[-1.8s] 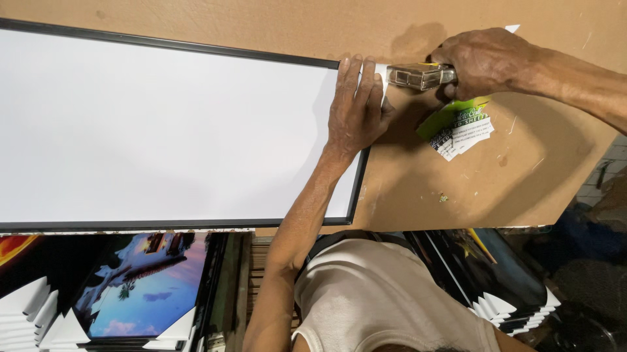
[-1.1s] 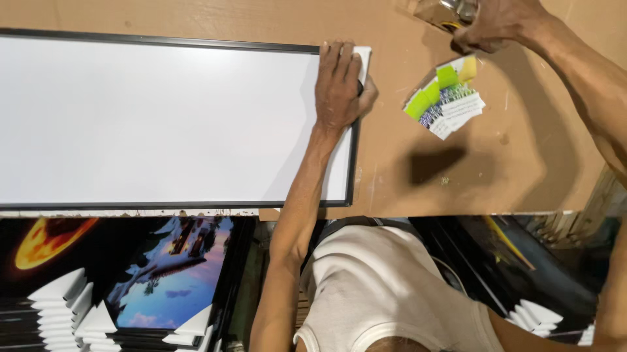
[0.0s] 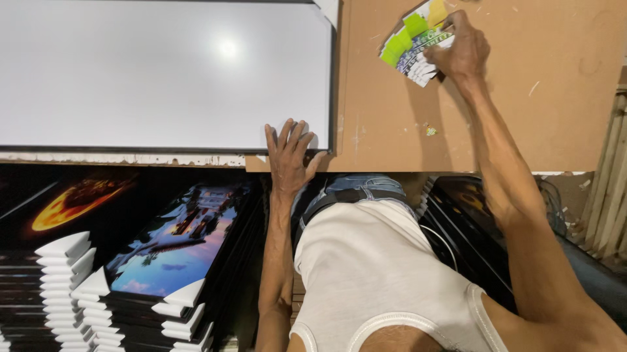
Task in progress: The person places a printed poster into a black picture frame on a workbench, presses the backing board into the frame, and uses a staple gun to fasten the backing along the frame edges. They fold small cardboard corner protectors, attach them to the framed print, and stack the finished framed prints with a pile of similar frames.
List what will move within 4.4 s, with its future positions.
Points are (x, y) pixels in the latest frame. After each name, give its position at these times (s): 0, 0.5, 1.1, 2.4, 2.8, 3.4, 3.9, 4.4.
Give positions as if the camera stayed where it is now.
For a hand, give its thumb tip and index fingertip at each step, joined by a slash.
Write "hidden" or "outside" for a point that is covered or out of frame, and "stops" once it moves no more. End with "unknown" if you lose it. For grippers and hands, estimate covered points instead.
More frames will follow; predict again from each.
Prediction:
green and white printed card corner protector: (433, 31) (393, 120) (341, 146) (331, 132) (332, 133) (335, 133) (332, 130) (335, 135)
left hand: (321, 153)/(312, 137) (304, 139)/(296, 129) (332, 175)/(332, 161) (319, 157)/(314, 145) (319, 158)/(317, 146) (319, 154)/(319, 135) (324, 143)/(322, 139) (326, 139)/(327, 135)
right hand: (427, 54)/(445, 25) (393, 126)/(419, 75) (364, 139)/(363, 133) (347, 122)/(341, 107) (348, 121)/(340, 104) (350, 122)/(338, 109) (334, 119)/(338, 118) (339, 143)/(343, 135)

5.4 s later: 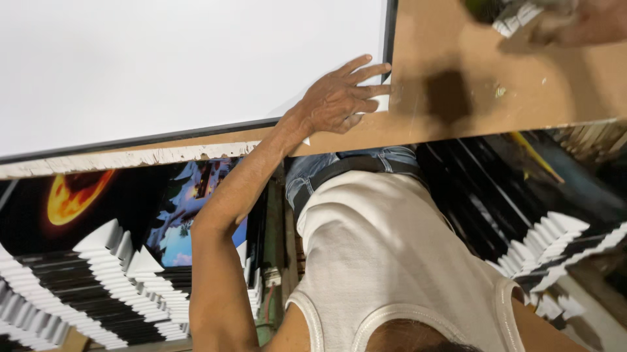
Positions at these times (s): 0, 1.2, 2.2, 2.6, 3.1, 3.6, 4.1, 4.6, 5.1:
long black picture frame with white backing: (176, 66) (176, 66) (176, 42) (109, 35) outside outside outside outside outside
metal staple gun with yellow grip: (509, 6) (416, 127) (495, 66) stops
green and white printed card corner protector: (382, 100) (388, 101) (390, 104) (370, 137) (128, 129) outside outside hidden hidden
left hand: (356, 114)/(366, 114) (365, 113)/(379, 114) (324, 126)/(292, 121) (71, 126)/(85, 93) outside outside outside outside outside
right hand: (512, 70)/(511, 35) (416, 139)/(419, 118) (396, 1)/outside (384, 97)/(394, 62) unknown

